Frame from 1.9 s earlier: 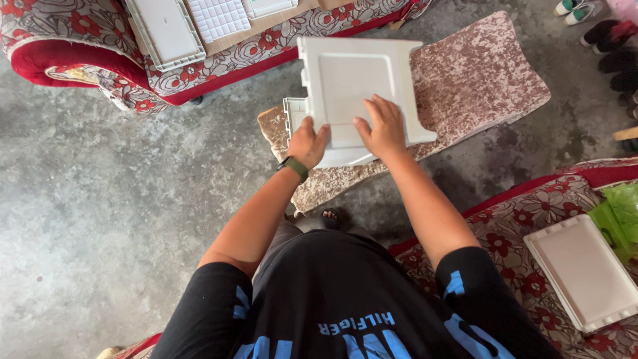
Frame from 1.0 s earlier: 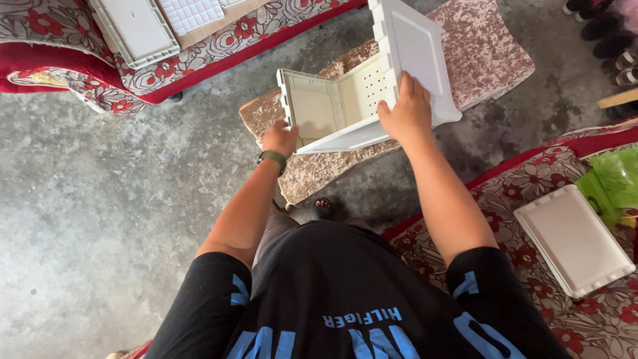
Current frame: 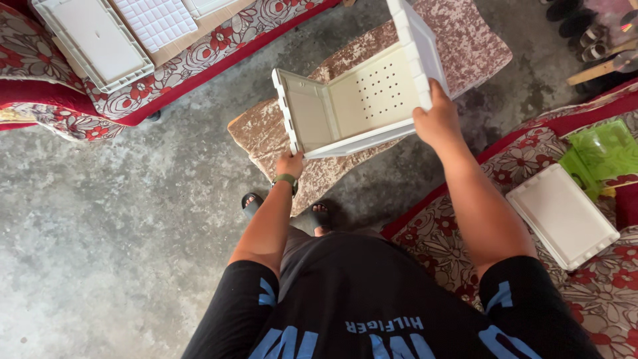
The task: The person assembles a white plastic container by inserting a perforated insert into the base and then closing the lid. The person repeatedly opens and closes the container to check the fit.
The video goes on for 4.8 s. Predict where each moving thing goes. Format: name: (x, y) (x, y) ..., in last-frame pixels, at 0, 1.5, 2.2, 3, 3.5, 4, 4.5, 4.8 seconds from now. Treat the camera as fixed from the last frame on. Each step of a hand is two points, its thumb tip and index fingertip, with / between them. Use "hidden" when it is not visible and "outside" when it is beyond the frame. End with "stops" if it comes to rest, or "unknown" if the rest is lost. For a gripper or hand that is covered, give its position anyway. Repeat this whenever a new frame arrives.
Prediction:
white plastic container with perforated base: (364, 92) (298, 96) (337, 91) (327, 92) (330, 93) (330, 92) (328, 93) (327, 98)
left hand: (302, 148)/(298, 155) (356, 124)/(341, 115) (289, 122)/(271, 124) (302, 147)/(279, 141) stops
right hand: (421, 107)/(428, 78) (385, 131)/(382, 136) (390, 110)/(386, 105) (379, 101)/(374, 99) (391, 58)/(406, 31) (341, 100)/(346, 78) (444, 62)/(438, 66) (383, 76)/(375, 81)

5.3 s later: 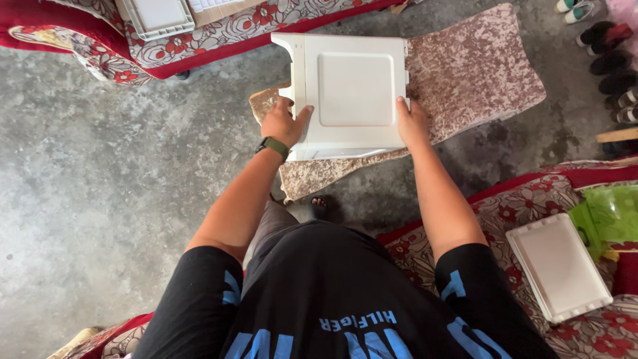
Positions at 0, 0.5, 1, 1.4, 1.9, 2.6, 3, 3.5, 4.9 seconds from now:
white plastic container with perforated base: (349, 96) (348, 93) (347, 96) (350, 93) (352, 94) (348, 94) (326, 86) (304, 81) (350, 101)
left hand: (310, 108)/(291, 110) (314, 109)/(292, 118) (313, 110)/(293, 119) (314, 107)/(294, 119) (313, 109)/(294, 120) (309, 107)/(290, 115) (281, 104)/(267, 115) (256, 106)/(248, 121) (294, 137)/(283, 129)
right hand: (399, 99)/(398, 101) (339, 109)/(350, 81) (343, 102)/(352, 77) (343, 106)/(350, 86) (412, 133)/(419, 125) (375, 149)/(379, 142) (369, 139)/(365, 141) (349, 121)/(346, 123) (366, 174)/(369, 157)

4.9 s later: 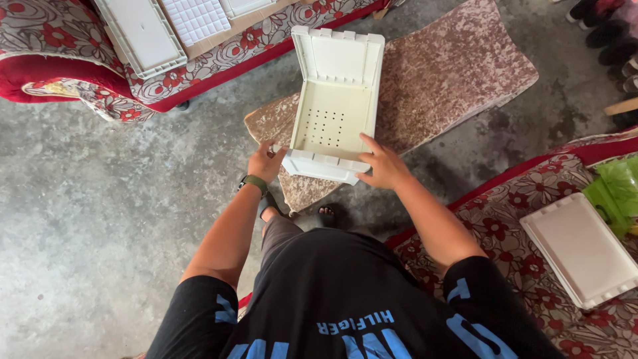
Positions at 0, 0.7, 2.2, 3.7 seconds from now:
white plastic container with perforated base: (334, 108) (348, 114) (351, 120) (333, 113)
left hand: (285, 149)/(274, 143) (310, 175)/(296, 168) (267, 135)/(259, 135) (284, 158)/(271, 152)
right hand: (359, 176)/(361, 159) (372, 174)/(372, 175) (386, 177)/(386, 177) (389, 98)/(394, 92)

